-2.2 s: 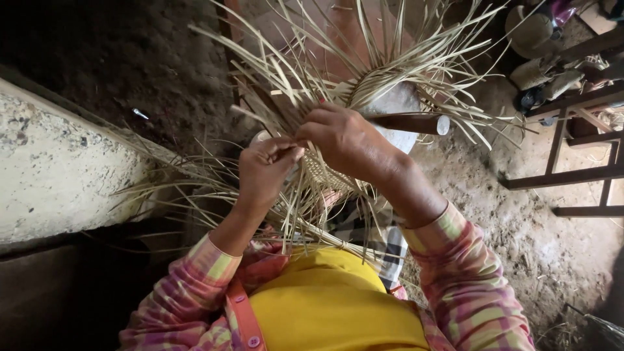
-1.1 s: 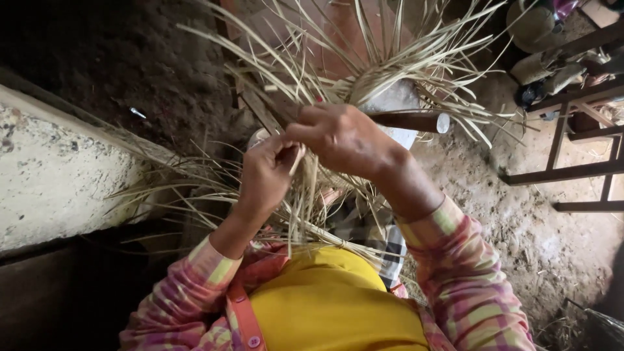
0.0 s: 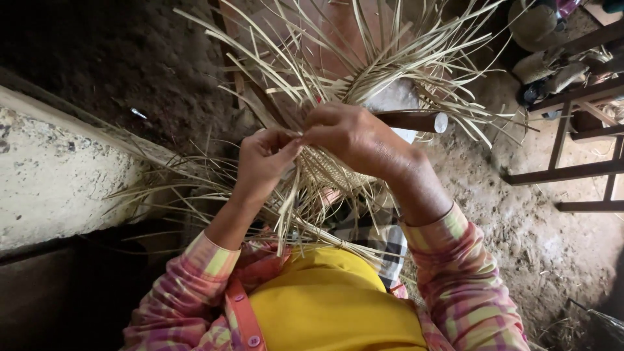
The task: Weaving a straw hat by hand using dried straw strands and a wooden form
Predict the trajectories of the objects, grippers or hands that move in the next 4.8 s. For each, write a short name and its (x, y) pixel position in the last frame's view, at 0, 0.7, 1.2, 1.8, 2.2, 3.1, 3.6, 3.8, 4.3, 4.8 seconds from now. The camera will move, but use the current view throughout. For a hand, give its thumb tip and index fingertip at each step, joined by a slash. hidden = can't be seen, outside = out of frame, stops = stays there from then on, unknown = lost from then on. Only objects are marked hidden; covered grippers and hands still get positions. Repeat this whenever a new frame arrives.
partly woven straw hat: (341, 135) (340, 135) (341, 134) (340, 134) (340, 133) (343, 133) (345, 130) (347, 129) (345, 128) (351, 125)
left hand: (302, 143)/(304, 150) (309, 143)/(306, 140) (309, 142)/(306, 139) (305, 136)/(305, 138) (305, 135)/(301, 141) (304, 126)/(297, 147) (304, 136)/(292, 147) (308, 134)/(298, 144) (310, 139)/(298, 152) (323, 125)/(317, 108)
right hand: (306, 145)/(306, 148) (299, 133)/(289, 128) (305, 137)/(292, 133) (313, 142)/(306, 140) (319, 116)/(320, 118) (342, 198)/(353, 207) (347, 219)/(345, 230) (358, 217)/(349, 231) (385, 226)/(376, 218) (404, 319)/(395, 310)

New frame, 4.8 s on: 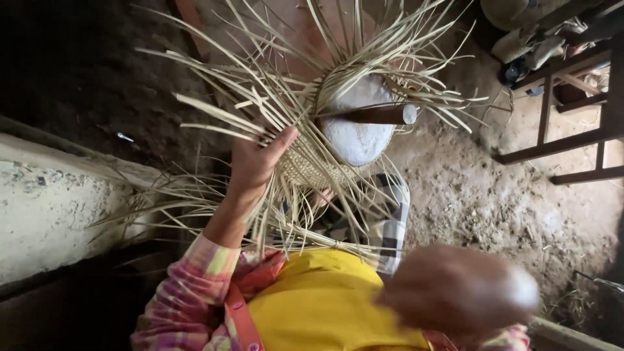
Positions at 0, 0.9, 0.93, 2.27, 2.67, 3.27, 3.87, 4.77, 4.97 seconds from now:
left hand: (294, 129)/(287, 114) (312, 158)/(323, 142) (312, 158)/(323, 142) (311, 155)/(315, 136) (307, 158)/(311, 146) (294, 137)/(292, 140) (275, 155)/(267, 161) (294, 129)/(294, 118) (294, 124)/(295, 120)
right hand: (390, 311)/(381, 303) (348, 145)/(349, 145) (353, 130)/(356, 130) (293, 112)/(304, 106) (326, 164)/(333, 150) (302, 107)/(303, 108) (295, 115)/(295, 117) (292, 121)/(303, 117) (296, 121)/(305, 117)

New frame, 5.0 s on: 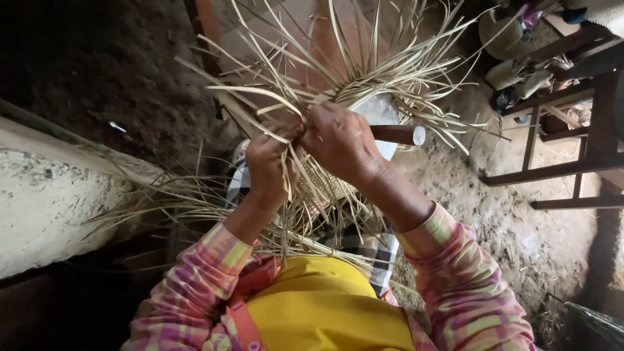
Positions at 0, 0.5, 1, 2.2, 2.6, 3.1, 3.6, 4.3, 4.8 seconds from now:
partly woven straw hat: (330, 142) (331, 135) (329, 133) (329, 139) (328, 140) (327, 138) (326, 137) (326, 135) (340, 134)
black-handled scissors: hidden hidden hidden (397, 206) (356, 185) (347, 180) (341, 179) (329, 174) (497, 154)
left hand: (306, 137)/(307, 133) (303, 137)/(293, 123) (269, 151)/(252, 161) (298, 139)/(297, 139) (301, 144)/(302, 140) (298, 147)/(301, 141) (295, 144)/(301, 141) (296, 144)/(299, 147) (310, 151)/(305, 141)
right hand: (307, 134)/(317, 131) (404, 133)/(403, 122) (415, 109)/(415, 104) (409, 229)/(400, 187) (359, 212)/(349, 173) (352, 209)/(345, 172) (349, 203)/(334, 168) (337, 195)/(322, 160) (475, 151)/(495, 141)

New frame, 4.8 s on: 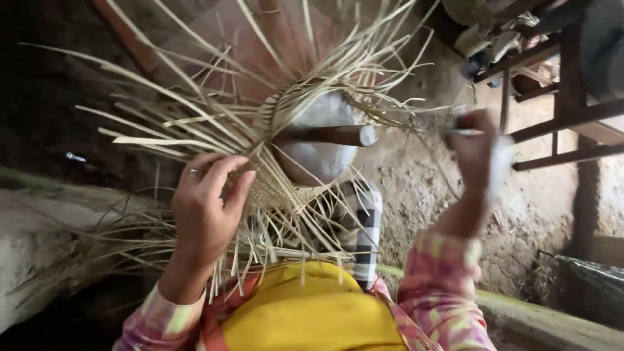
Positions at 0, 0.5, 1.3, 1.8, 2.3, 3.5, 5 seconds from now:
partly woven straw hat: (281, 148) (271, 151) (268, 152) (270, 151) (264, 154) (274, 166) (273, 168)
left hand: (251, 172)/(243, 162) (243, 166)/(237, 157) (265, 189)/(263, 187) (275, 198)/(273, 196) (215, 174)/(214, 181) (232, 195)/(240, 203) (231, 191)/(245, 190)
right hand: (437, 134)/(454, 122) (372, 67)/(355, 66) (293, 144)/(291, 139) (270, 137)/(265, 140) (269, 119)/(263, 114) (295, 152)/(295, 145) (252, 184)/(249, 182)

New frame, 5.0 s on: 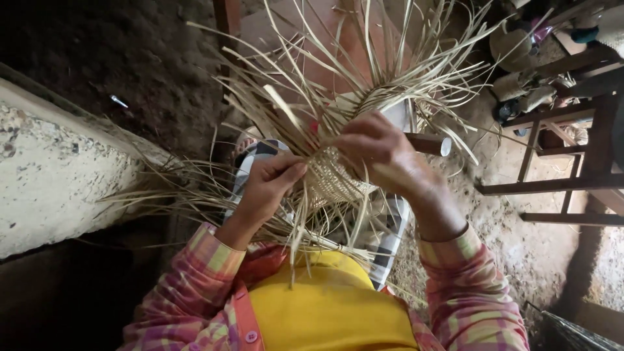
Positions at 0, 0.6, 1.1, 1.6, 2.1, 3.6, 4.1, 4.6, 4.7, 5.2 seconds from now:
left hand: (302, 160)/(313, 162) (315, 169)/(323, 164) (295, 163)/(296, 160) (311, 169)/(312, 171) (312, 162)/(321, 155) (318, 163)/(315, 159) (319, 156)/(314, 153) (321, 154)/(323, 146) (322, 153)/(323, 148) (320, 160)/(319, 160)
right hand: (333, 156)/(332, 153) (296, 178)/(299, 166) (305, 165)/(303, 160) (311, 183)/(310, 184) (312, 135)/(310, 158) (313, 150)/(312, 147) (332, 195)/(323, 173) (334, 150)/(335, 150) (331, 143)/(331, 140) (312, 165)/(310, 142)

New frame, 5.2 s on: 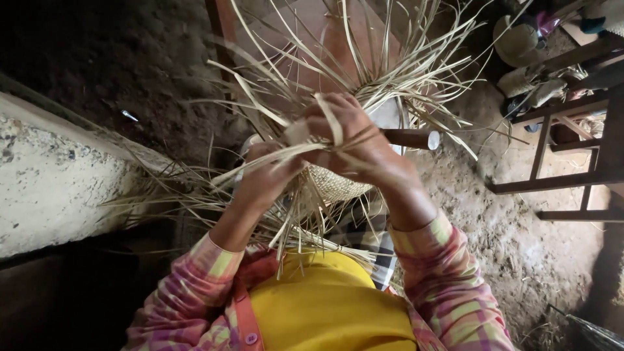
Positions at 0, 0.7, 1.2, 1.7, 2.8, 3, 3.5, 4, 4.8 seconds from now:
left hand: (312, 159)/(311, 159) (310, 155)/(310, 153) (310, 150)/(309, 151) (309, 152)/(311, 155) (314, 150)/(309, 159) (317, 149)/(312, 159) (320, 147)/(316, 137) (325, 149)/(325, 138) (329, 151)/(326, 144)
right hand: (299, 163)/(299, 141) (322, 161)/(319, 162) (307, 146)/(305, 138) (330, 160)/(320, 144) (330, 156)/(328, 151) (327, 156)/(324, 153) (317, 152)/(319, 150) (322, 130)/(312, 132) (331, 158)/(330, 160)

